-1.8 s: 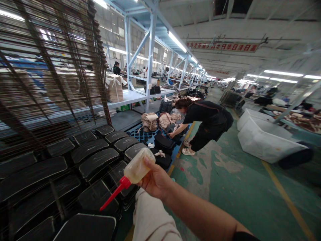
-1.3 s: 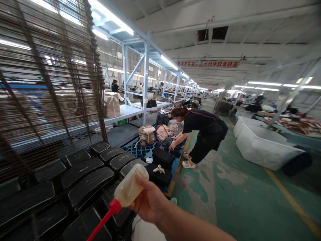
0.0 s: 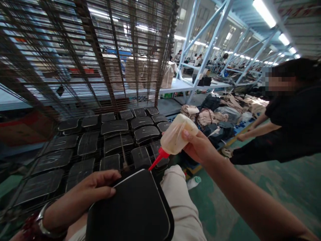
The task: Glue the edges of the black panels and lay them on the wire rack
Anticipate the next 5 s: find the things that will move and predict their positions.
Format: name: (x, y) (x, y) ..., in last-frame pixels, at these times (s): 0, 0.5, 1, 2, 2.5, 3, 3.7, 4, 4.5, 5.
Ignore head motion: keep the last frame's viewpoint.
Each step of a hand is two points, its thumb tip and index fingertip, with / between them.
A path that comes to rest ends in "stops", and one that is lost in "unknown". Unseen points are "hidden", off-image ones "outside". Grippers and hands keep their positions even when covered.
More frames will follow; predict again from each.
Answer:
translucent glue bottle with red nozzle: (177, 137) (177, 139) (183, 148) (189, 146) (190, 145) (192, 147) (183, 158) (179, 165) (170, 185) (164, 183)
black rounded panel: (130, 210) (131, 209) (127, 208) (125, 192) (129, 188) (132, 184) (130, 198) (126, 202) (120, 203) (110, 194)
left hand: (120, 190)/(125, 190) (119, 190)/(124, 187) (117, 186)/(121, 179) (120, 178)/(117, 170) unknown
right hand: (185, 132)/(176, 129) (183, 134)/(175, 131) (190, 142)/(178, 138) (196, 142)/(192, 139) (198, 140)/(189, 142) (198, 143)/(192, 142) (189, 154)/(184, 152) (185, 162)/(179, 157) (177, 187)/(166, 167) (172, 187)/(162, 166)

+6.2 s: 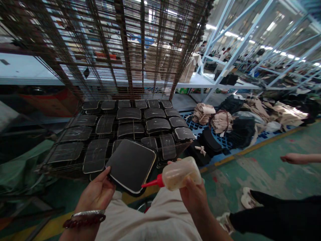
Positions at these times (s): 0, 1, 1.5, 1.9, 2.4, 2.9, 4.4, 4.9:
translucent glue bottle with red nozzle: (179, 175) (171, 171) (149, 172) (170, 169) (168, 165) (193, 135) (179, 163) (174, 185)
black rounded panel: (131, 166) (125, 153) (137, 152) (143, 153) (126, 168) (119, 187) (114, 190) (113, 184)
left hand: (111, 168)/(112, 159) (112, 165)/(110, 158) (136, 166)/(138, 157) (99, 192)/(93, 186) (121, 165)/(128, 152) (108, 180)/(120, 164) (116, 167)/(122, 159) (112, 163)/(115, 154)
right hand: (187, 176)/(182, 157) (175, 167)/(169, 165) (158, 167)/(151, 163) (178, 159)/(165, 156) (175, 155)/(162, 153) (202, 132)/(191, 124) (187, 163)/(179, 149) (183, 193)/(172, 163)

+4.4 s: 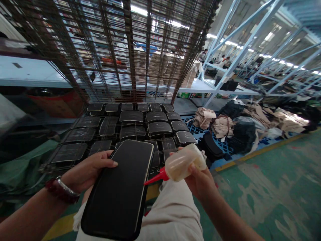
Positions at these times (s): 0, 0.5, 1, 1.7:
translucent glue bottle with red nozzle: (183, 164) (179, 183) (172, 180) (164, 159)
black rounded panel: (120, 188) (119, 183) (120, 177) (139, 181)
left hand: (123, 166)/(128, 159) (119, 162)/(121, 155) (115, 160)/(117, 155) (131, 167)/(131, 159)
right hand: (190, 163)/(182, 151) (187, 190)/(176, 164) (182, 174)/(173, 164) (170, 159)/(165, 151)

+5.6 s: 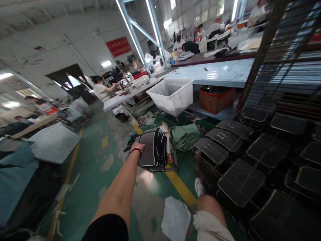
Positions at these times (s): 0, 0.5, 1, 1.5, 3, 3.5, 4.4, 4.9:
black rounded panel: hidden (146, 149) (174, 162) hidden hidden hidden hidden hidden

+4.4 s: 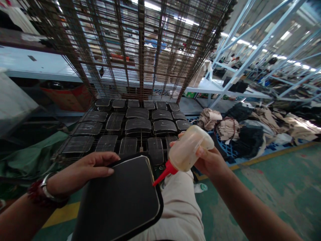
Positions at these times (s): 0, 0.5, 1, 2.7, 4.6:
translucent glue bottle with red nozzle: (189, 150) (195, 151) (193, 142) (182, 167) (173, 161)
black rounded panel: (119, 200) (118, 193) (125, 179) (117, 176) (116, 155)
left hand: (116, 172)/(123, 167) (114, 168)/(116, 159) (121, 164)/(119, 156) (106, 162)/(113, 156) (103, 169)/(103, 160)
right hand: (198, 148)/(183, 140) (204, 148)/(190, 135) (199, 139)/(196, 132) (189, 168)/(180, 153) (178, 158)/(174, 154)

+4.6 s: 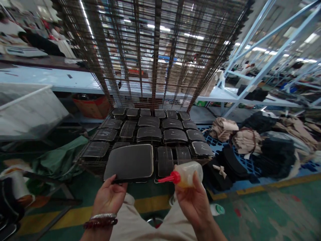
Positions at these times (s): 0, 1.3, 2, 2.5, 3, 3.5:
translucent glue bottle with red nozzle: (187, 175) (179, 180) (215, 153) (214, 155) (206, 167) (197, 183)
black rounded panel: (129, 163) (147, 184) (138, 191) (138, 189) (137, 194) (135, 197)
left hand: (117, 176)/(118, 167) (140, 172)/(144, 151) (125, 183)/(135, 161) (129, 181)/(137, 156) (137, 176)/(142, 162) (135, 173)/(139, 165)
right hand: (192, 172)/(187, 167) (186, 170)/(173, 167) (226, 155)/(217, 141) (223, 153)/(216, 147) (213, 165)/(208, 155) (207, 185)/(196, 168)

